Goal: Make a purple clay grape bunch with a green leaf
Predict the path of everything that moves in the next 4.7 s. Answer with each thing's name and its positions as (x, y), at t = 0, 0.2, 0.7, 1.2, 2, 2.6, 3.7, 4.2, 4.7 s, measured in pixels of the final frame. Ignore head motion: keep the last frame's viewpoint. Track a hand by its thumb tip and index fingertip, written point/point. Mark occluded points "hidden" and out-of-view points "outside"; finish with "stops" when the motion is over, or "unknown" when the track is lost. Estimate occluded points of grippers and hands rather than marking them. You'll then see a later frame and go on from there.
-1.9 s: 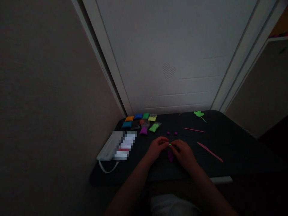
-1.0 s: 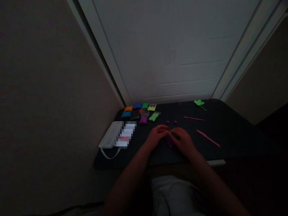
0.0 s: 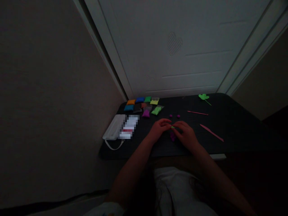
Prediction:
small green clay leaf: (173, 127) (173, 127) (173, 127) (172, 126) (173, 126) (172, 126) (172, 139) (169, 139) (169, 140)
left hand: (172, 126)/(172, 122) (172, 126)/(172, 122) (172, 126)/(171, 122) (171, 126)/(171, 122) (172, 127)/(171, 122) (172, 127)/(172, 121) (170, 143)/(174, 133) (169, 144)/(172, 129) (169, 144)/(170, 128)
right hand: (174, 129)/(172, 127) (174, 129)/(172, 127) (174, 129)/(172, 127) (175, 128)/(173, 126) (175, 128)/(173, 126) (174, 129)/(171, 126) (176, 137)/(173, 137) (174, 139)/(172, 139) (174, 139)/(171, 141)

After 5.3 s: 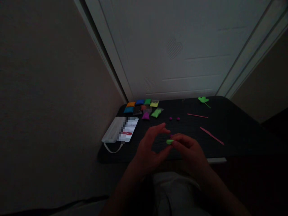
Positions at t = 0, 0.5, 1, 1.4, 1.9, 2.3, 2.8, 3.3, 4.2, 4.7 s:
small green clay leaf: (170, 142) (170, 146) (171, 146) (172, 145) (172, 145) (176, 151) (174, 154) (175, 158) (172, 162) (170, 159)
left hand: (168, 147)/(164, 125) (167, 146)/(162, 126) (168, 146)/(164, 128) (169, 145)/(166, 128) (168, 145)/(165, 129) (172, 152)/(169, 133) (172, 157)/(170, 138) (173, 161)/(171, 141) (169, 164)/(171, 145) (168, 161)/(170, 143)
right hand: (173, 144)/(171, 143) (173, 153)/(170, 146) (173, 149)/(171, 145) (174, 148)/(172, 145) (174, 148)/(171, 145) (176, 155)/(176, 150) (173, 160)/(174, 154) (173, 162)/(173, 156) (174, 167)/(170, 162) (175, 164)/(170, 159)

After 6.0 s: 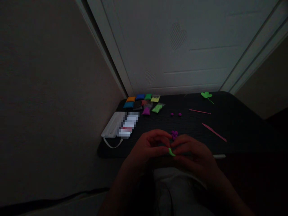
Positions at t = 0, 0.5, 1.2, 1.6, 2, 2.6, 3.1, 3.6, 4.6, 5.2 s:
small green clay leaf: (171, 153) (170, 151) (170, 148) (170, 143) (172, 143) (174, 142) stops
left hand: (169, 152)/(170, 138) (169, 150)/(169, 137) (168, 146)/(169, 134) (169, 144)/(168, 133) (169, 146)/(168, 132) (169, 143)/(170, 134) (171, 145)/(173, 141) stops
right hand: (176, 159)/(174, 156) (176, 158)/(174, 155) (176, 153)/(173, 151) (176, 150)/(172, 146) (181, 145)/(177, 140) (177, 147)/(174, 141) stops

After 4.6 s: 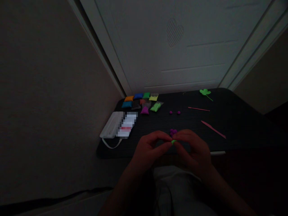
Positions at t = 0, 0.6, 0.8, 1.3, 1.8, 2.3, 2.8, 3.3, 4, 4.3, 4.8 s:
small green clay leaf: (174, 142) (173, 142) (173, 140) (165, 129) (167, 129) (167, 131) (167, 130) (166, 131) (167, 132) stops
left hand: (171, 145)/(172, 141) (170, 144)/(171, 140) (169, 143)/(169, 137) (164, 131)/(163, 129) (165, 130)/(167, 128) (165, 130)/(167, 129) (166, 132)/(166, 127) (165, 132)/(166, 129) (166, 132)/(166, 131) (165, 133)/(166, 132) (167, 137)/(165, 125)
right hand: (176, 145)/(174, 141) (176, 146)/(173, 140) (178, 142)/(175, 135) (172, 137)/(175, 129) (172, 138)/(171, 128) (172, 139)/(170, 129) (171, 140)/(169, 130) (170, 140)/(169, 130) (171, 140)/(169, 130) (171, 140)/(168, 129) (174, 141)/(172, 131)

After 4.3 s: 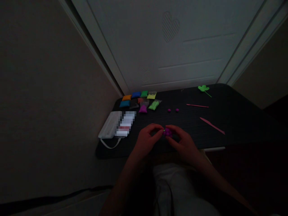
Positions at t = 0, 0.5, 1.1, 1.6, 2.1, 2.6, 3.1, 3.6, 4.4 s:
small green clay leaf: (164, 131) (165, 131) (170, 142) (170, 139) (171, 136) (171, 133) (167, 132) (167, 134) (165, 133)
purple clay grape bunch: (168, 133) (171, 133) (175, 142) (179, 155) (179, 155) (173, 139) (170, 142) (170, 143) (169, 140)
left hand: (163, 131)/(164, 130) (165, 135)/(162, 123) (168, 150)/(174, 136) (171, 167)/(184, 156) (169, 161)/(180, 156) (170, 146)/(164, 123) (165, 137)/(164, 126) (164, 138)/(162, 127) (167, 140)/(161, 122)
right hand: (169, 138)/(166, 127) (172, 139)/(169, 129) (177, 149)/(178, 137) (184, 166)/(186, 150) (182, 164)/(183, 151) (178, 138)/(177, 133) (174, 135)/(172, 134) (174, 136)/(172, 135) (173, 138)/(171, 131)

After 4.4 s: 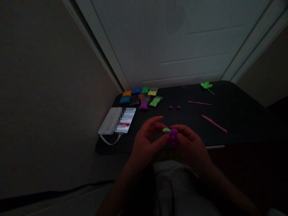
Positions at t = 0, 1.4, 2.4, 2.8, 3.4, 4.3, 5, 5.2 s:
small green clay leaf: (166, 130) (158, 130) (161, 132) (167, 132) (170, 134) (168, 134) (167, 122) (167, 123)
purple clay grape bunch: (173, 137) (168, 129) (171, 132) (176, 133) (177, 133) (176, 135) (174, 124) (173, 125)
left hand: (169, 136)/(163, 118) (163, 132)/(156, 115) (169, 136)/(162, 120) (167, 137)/(165, 125) (170, 139)/(168, 125) (170, 139)/(169, 124) (156, 122)/(151, 112) (148, 117)/(145, 109)
right hand: (175, 135)/(173, 128) (175, 139)/(175, 132) (169, 143)/(174, 125) (172, 141)/(174, 128) (175, 143)/(178, 131) (175, 142)/(173, 129) (170, 127)/(172, 118) (170, 125)/(171, 120)

